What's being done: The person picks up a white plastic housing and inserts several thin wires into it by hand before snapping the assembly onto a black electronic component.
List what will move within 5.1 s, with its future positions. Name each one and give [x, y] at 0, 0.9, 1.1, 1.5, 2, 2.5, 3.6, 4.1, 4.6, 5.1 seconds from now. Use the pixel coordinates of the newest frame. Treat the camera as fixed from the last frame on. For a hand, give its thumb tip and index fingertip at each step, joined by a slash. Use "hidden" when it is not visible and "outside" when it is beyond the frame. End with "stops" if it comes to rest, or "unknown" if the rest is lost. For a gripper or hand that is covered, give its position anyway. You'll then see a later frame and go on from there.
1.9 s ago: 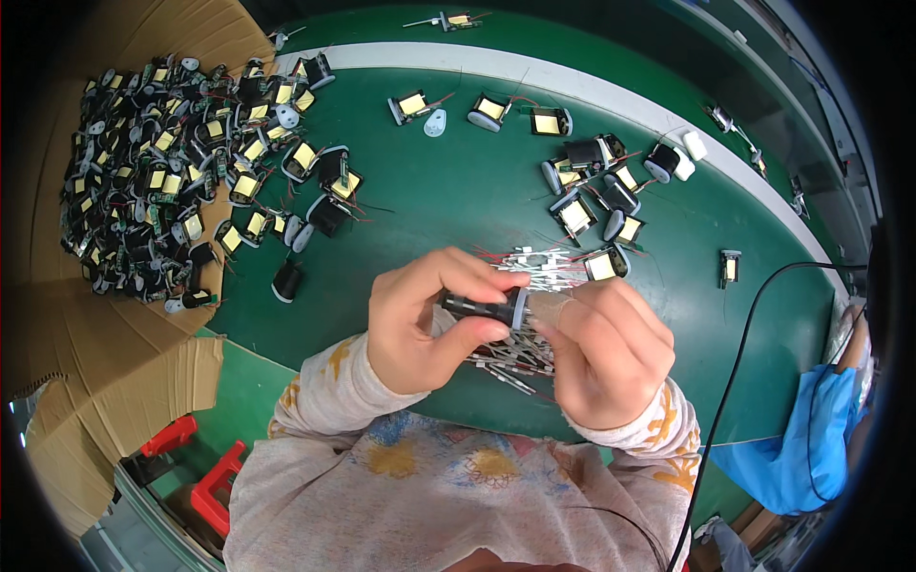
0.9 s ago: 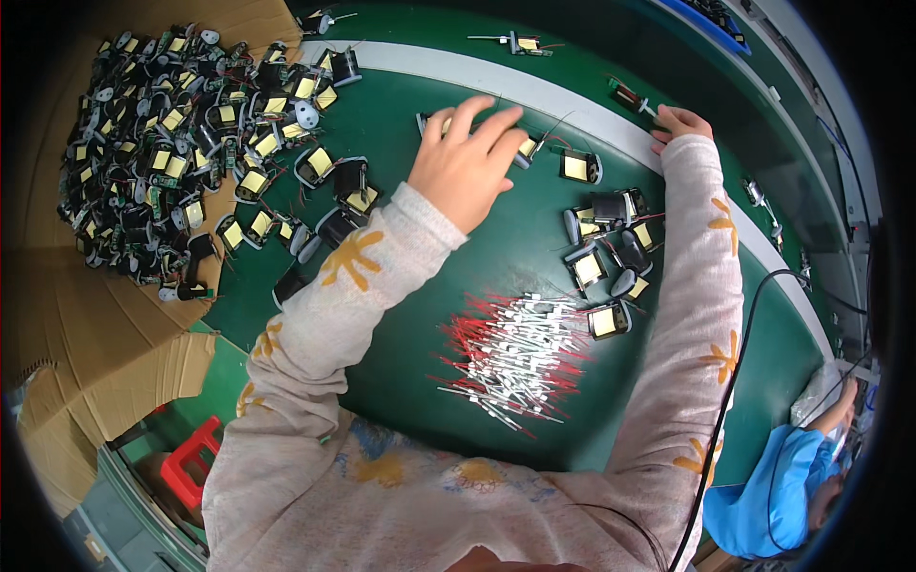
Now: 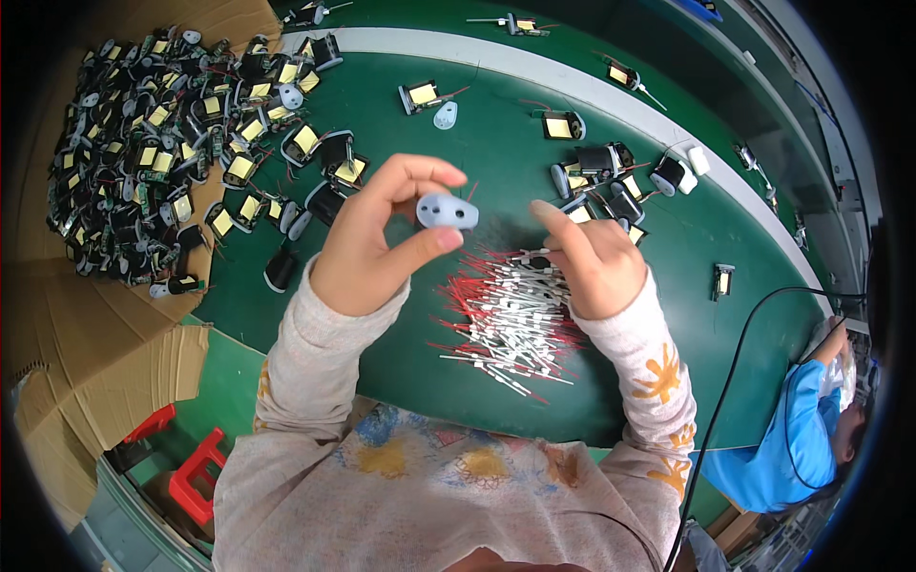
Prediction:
black component with grey cap: [445, 213] [501, 317] [515, 332] [521, 348] [533, 309] [539, 314] [543, 295] [553, 294] [544, 270] [542, 276]
white strip with red wires: hidden [590, 244] [589, 267] [629, 304] [627, 384] [627, 375] [629, 359] [632, 310] [589, 274] [578, 278]
left hand: [462, 235]/[458, 192] [507, 337]/[527, 307] [513, 371]/[532, 325] [527, 392]/[543, 347] [543, 340]/[528, 285] [540, 343]/[532, 291] [529, 324]/[512, 278] [526, 325]/[520, 279] [520, 314]/[503, 293] [524, 314]/[511, 289]
right hand: [572, 256]/[541, 211] [564, 316]/[583, 285] [562, 320]/[576, 246] [585, 324]/[605, 297] [576, 397]/[604, 382] [573, 398]/[597, 377] [572, 382]/[584, 356] [565, 340]/[575, 319] [571, 322]/[581, 289] [568, 320]/[559, 296]

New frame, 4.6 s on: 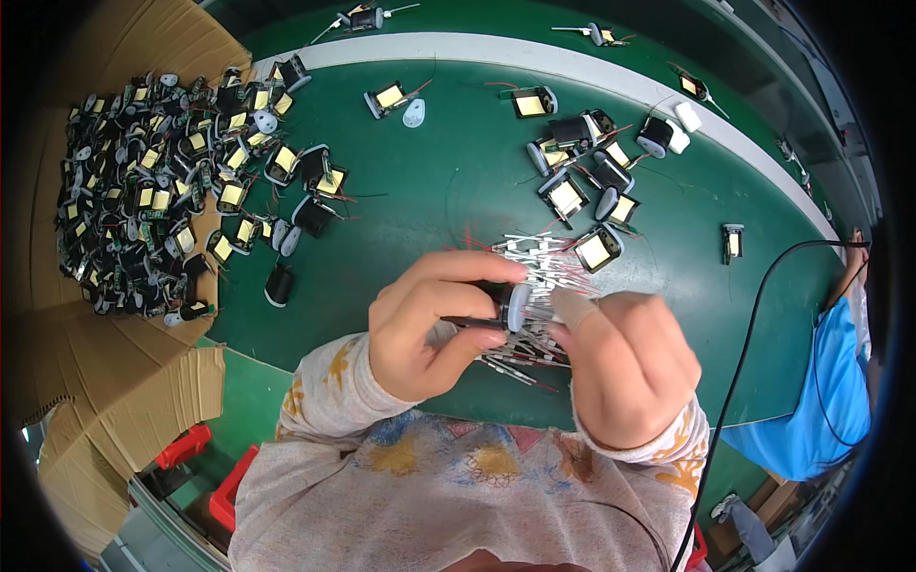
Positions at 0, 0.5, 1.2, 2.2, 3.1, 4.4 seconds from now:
black component with grey cap: [497, 306] [497, 310] [467, 199] [546, 32] stops
black component with grey cap: [386, 99] [386, 99] [386, 99] [436, 203] [506, 310] [502, 287]
white strip with red wires: [544, 313] [534, 316] [524, 184] [572, 49] stops
white strip with red wires: hidden hidden hidden hidden [578, 226] [613, 341]
left hand: [509, 331]/[484, 312] [513, 329]/[496, 305] [489, 207]/[475, 180] [451, 211]/[450, 180] [519, 344]/[538, 295] [524, 320]/[504, 262]
right hand: [567, 334]/[571, 302] [565, 332]/[548, 311] [544, 187]/[543, 190] [562, 232]/[537, 206] [566, 264]/[589, 169] [556, 344]/[589, 314]

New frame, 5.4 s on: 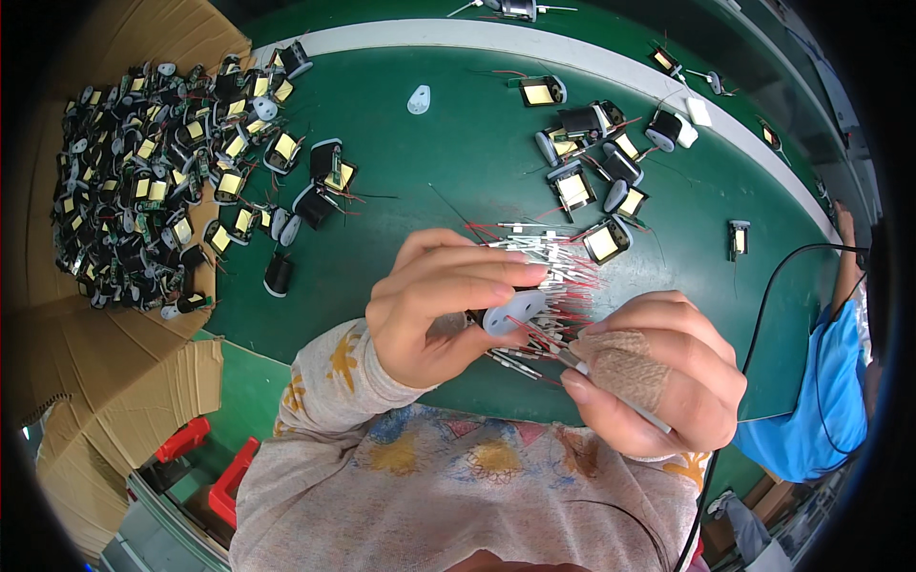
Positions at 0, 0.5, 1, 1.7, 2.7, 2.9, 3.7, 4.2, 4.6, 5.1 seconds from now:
black component with grey cap: [508, 312] [505, 316] [504, 324] [507, 332] [493, 365] [494, 361] [490, 351] [488, 348] [469, 310] [430, 227]
white strip with red wires: [608, 386] [596, 404] [609, 397] [610, 383] [566, 403] [557, 393] [542, 351] [534, 357] [519, 283] [501, 213]
left hand: [530, 336]/[509, 289] [528, 339]/[490, 288] [527, 339]/[487, 294] [523, 339]/[499, 301] [520, 369]/[492, 317] [514, 383]/[484, 317] [521, 352]/[493, 328] [507, 351]/[495, 322] [518, 293]/[503, 271] [483, 233]/[463, 180]
right hand: [562, 378]/[611, 353] [556, 384]/[588, 363] [555, 376]/[588, 354] [552, 369]/[575, 339] [541, 372]/[559, 355] [555, 363]/[573, 353] [569, 349]/[571, 300] [570, 365]/[551, 321] [568, 294]/[565, 275] [552, 198]/[549, 211]

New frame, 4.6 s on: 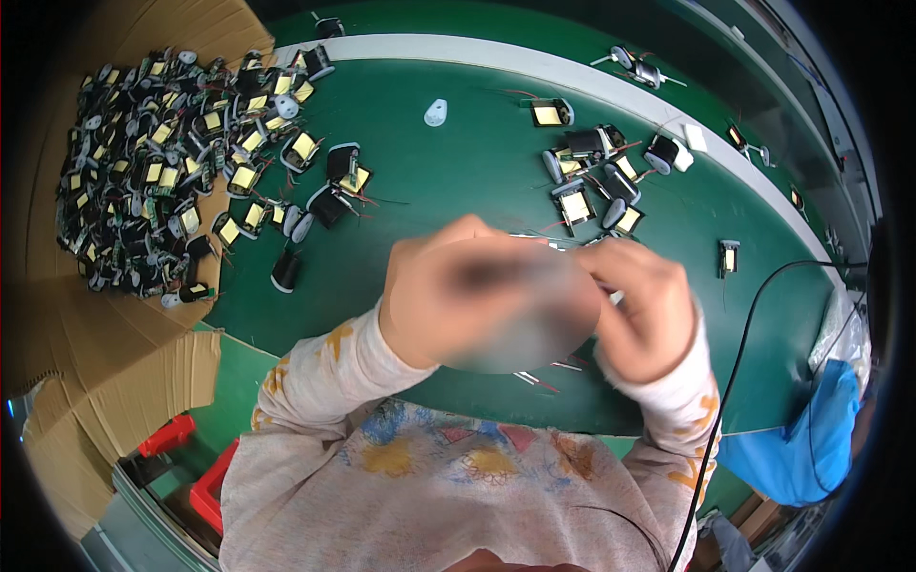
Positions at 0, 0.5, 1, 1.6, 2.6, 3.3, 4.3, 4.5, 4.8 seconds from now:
black component with grey cap: [501, 273] [497, 218] [612, 61] [718, 127] stops
black component with grey cap: [342, 162] [342, 162] [355, 154] [470, 210] [513, 333] [514, 291] [516, 302] stops
white strip with red wires: [539, 259] [520, 204] [642, 74] [630, 85] stops
white strip with red wires: hidden hidden hidden hidden [583, 266] [611, 332] [606, 345] [602, 351] [597, 348]
left hand: [526, 287]/[514, 265] [496, 231]/[479, 182] [377, 153]/[337, 137] [492, 247]/[480, 181] [513, 385]/[539, 320] [523, 313]/[514, 265] [513, 312]/[514, 287] stops
right hand: [573, 288]/[570, 271] [558, 204]/[553, 217] [640, 55]/[652, 55] [556, 267]/[549, 241] [572, 298]/[599, 179] [585, 342]/[616, 320] [574, 360]/[590, 339] stops

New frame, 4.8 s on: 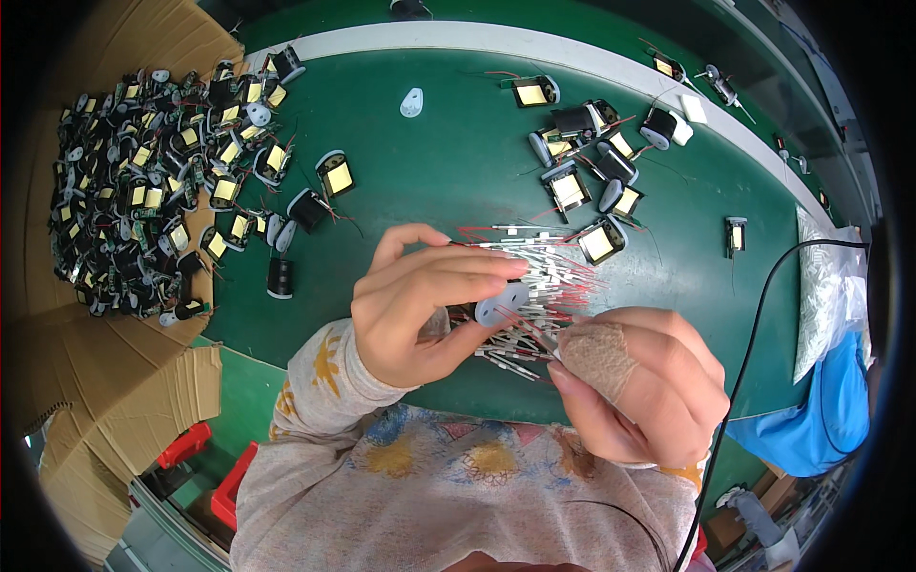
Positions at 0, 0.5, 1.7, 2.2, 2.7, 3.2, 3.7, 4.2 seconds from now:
black component with grey cap: [497, 305] [499, 304] [495, 302] [490, 310] [483, 311] [586, 20] [573, 6] [573, 6]
black component with grey cap: [335, 174] [335, 174] [335, 174] [335, 174] [335, 174] [335, 162] [363, 167] [422, 212]
white strip with red wires: [580, 372] [564, 358] [562, 347] [541, 312] [522, 322] [621, 38] [605, 27] [605, 27]
left hand: [505, 315]/[492, 283] [505, 309]/[498, 285] [501, 304]/[484, 282] [509, 334]/[484, 299] [508, 321]/[490, 300] [359, 166]/[333, 151] [391, 180]/[377, 150] [447, 245]/[444, 195]
right hand: [562, 359]/[582, 348] [558, 362]/[574, 348] [553, 357]/[569, 346] [556, 320]/[557, 302] [560, 337]/[540, 293] [620, 35]/[618, 37] [568, 154]/[545, 117] [529, 229]/[510, 204]

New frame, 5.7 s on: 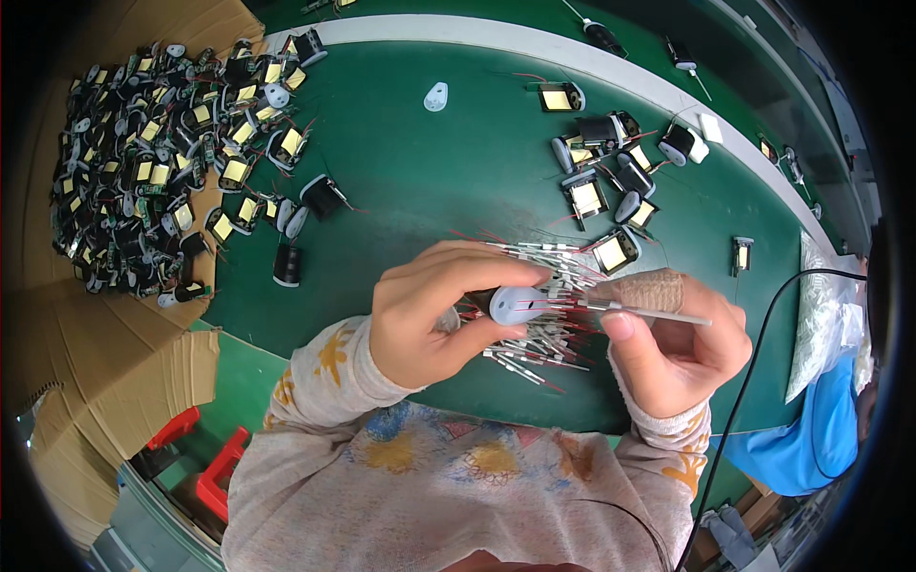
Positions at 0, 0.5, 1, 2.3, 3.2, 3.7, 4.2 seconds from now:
white strip with red wires: [644, 312] [607, 384] [595, 392] [587, 406] [545, 316] [537, 319] [552, 294]
left hand: [521, 322]/[530, 270] [516, 322]/[523, 272] [511, 317]/[518, 275] [511, 326]/[513, 279] [520, 341]/[494, 308] [503, 327]/[495, 307] [517, 300]/[509, 280]
right hand: [594, 318]/[622, 293] [557, 370]/[586, 340] [559, 375]/[580, 350] [547, 382]/[573, 363] [562, 339]/[562, 309] [572, 349]/[548, 300] [574, 305]/[561, 283]

